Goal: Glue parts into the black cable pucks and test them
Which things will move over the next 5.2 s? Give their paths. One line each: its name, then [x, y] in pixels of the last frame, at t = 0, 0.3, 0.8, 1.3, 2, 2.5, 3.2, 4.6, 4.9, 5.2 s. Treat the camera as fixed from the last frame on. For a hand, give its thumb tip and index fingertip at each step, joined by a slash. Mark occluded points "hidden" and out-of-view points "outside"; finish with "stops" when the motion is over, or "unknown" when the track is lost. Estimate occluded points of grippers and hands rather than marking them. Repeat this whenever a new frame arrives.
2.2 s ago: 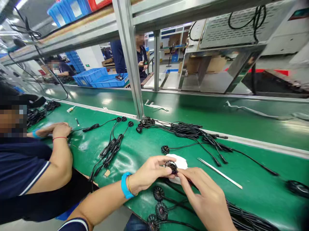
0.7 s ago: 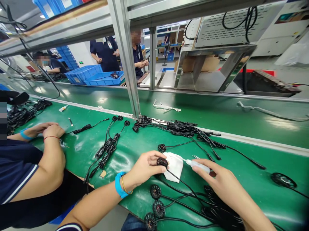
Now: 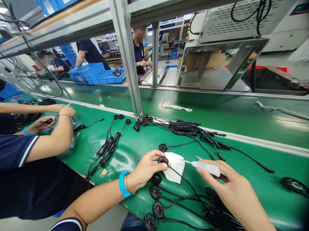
small white glue bottle: [207, 168] [208, 167] [205, 173] [206, 175] [198, 167] [193, 170] stops
thin metal rod: [200, 158] [200, 158] [200, 158] [200, 158] [200, 158] [200, 158] [200, 158] [200, 158] [209, 165] [212, 175]
right hand: [198, 169]/[199, 164] [200, 168]/[200, 163] [196, 174]/[197, 167] [197, 176]/[197, 171] [196, 167]/[197, 164] [187, 170]/[188, 164] [175, 175]/[174, 176] [198, 166]/[199, 163] [217, 172]/[216, 174] [197, 169]/[197, 169]

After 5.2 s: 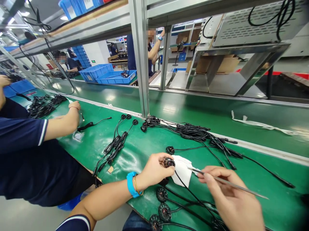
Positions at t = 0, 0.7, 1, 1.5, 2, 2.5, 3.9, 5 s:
black puck with cable: [169, 163] [169, 166] [170, 166] [172, 167] [172, 166] [178, 171] [174, 175] [176, 172]
thin metal rod: [226, 182] [196, 186] [198, 181] [234, 186] [239, 184] stops
left hand: [175, 170]/[175, 162] [176, 175]/[177, 166] [177, 174]/[177, 166] [177, 176]/[178, 165] [179, 173]/[177, 162] [183, 181]/[187, 173] [176, 178]/[183, 179] [180, 182]/[185, 176]
right hand: [208, 174]/[208, 174] [184, 179]/[180, 177] [187, 177]/[183, 176] [209, 175]/[203, 171] [193, 175]/[194, 174] [185, 185]/[186, 188] [183, 184]/[183, 191] [185, 184]/[186, 192]

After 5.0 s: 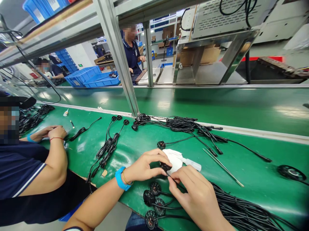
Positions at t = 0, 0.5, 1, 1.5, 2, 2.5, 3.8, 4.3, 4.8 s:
black puck with cable: [165, 166] [167, 167] [168, 166] [169, 168] [164, 168] [154, 171] hidden hidden hidden
bunch of three black cable pucks: [107, 148] [107, 148] [107, 148] [107, 148] [107, 148] [107, 148] [107, 148] [107, 148] [112, 153]
left hand: [169, 175]/[173, 168] [169, 175]/[173, 170] [170, 178]/[172, 168] [171, 177]/[175, 172] [168, 174]/[173, 171] [159, 182]/[164, 173] [166, 220]/[178, 208] [115, 154]/[107, 139] [113, 163]/[111, 153]
right hand: [174, 176]/[175, 184] [173, 176]/[174, 183] [172, 179]/[174, 185] [173, 179]/[173, 185] [170, 176]/[172, 181] [238, 230]/[220, 186] unknown

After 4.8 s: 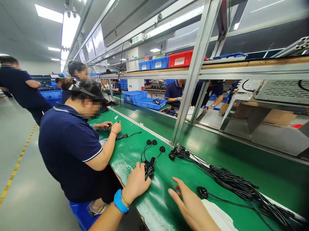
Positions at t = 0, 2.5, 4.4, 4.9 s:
black puck with cable: hidden hidden [211, 226] [216, 210]
left hand: [147, 177]/[146, 166] [175, 152]/[177, 148] outside [228, 230]/[220, 208]
right hand: [175, 192]/[175, 182] outside unknown

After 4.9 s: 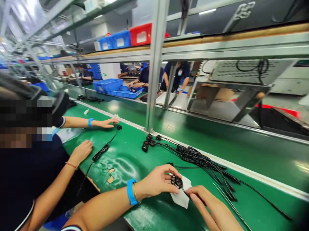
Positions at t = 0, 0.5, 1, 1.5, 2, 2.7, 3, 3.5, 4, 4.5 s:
black puck with cable: [177, 182] [179, 182] [179, 185] [181, 187] [181, 188] [179, 190] [179, 187] stops
left hand: [183, 197]/[181, 178] [183, 185]/[185, 177] [183, 187]/[187, 180] [180, 180]/[185, 183] [180, 181]/[185, 184] [182, 180]/[184, 191] [181, 181]/[184, 183] [183, 191]/[183, 181] [184, 194]/[183, 183] [182, 189]/[186, 184]

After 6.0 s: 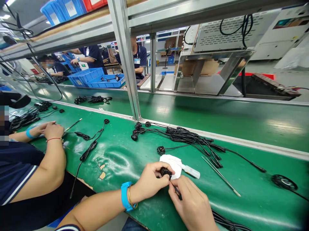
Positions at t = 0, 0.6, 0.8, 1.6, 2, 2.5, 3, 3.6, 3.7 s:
small white glue bottle: [192, 171] [192, 171] [192, 171] [192, 171] [192, 171] [192, 171] [191, 170] [198, 164] [200, 164]
left hand: [169, 178]/[175, 174] [171, 172]/[175, 165] [170, 170]/[173, 163] [171, 172]/[172, 162] [174, 180]/[170, 168] [173, 184]/[171, 171] [176, 187]/[172, 173] [173, 180]/[168, 168] [172, 179]/[167, 167]
right hand: [173, 182]/[174, 189] [176, 179]/[175, 180] [178, 180]/[176, 174] [178, 179]/[176, 179] [177, 183]/[173, 181] [175, 183]/[175, 184] [190, 172]/[191, 166] [194, 164]/[194, 162] [195, 165]/[195, 162]

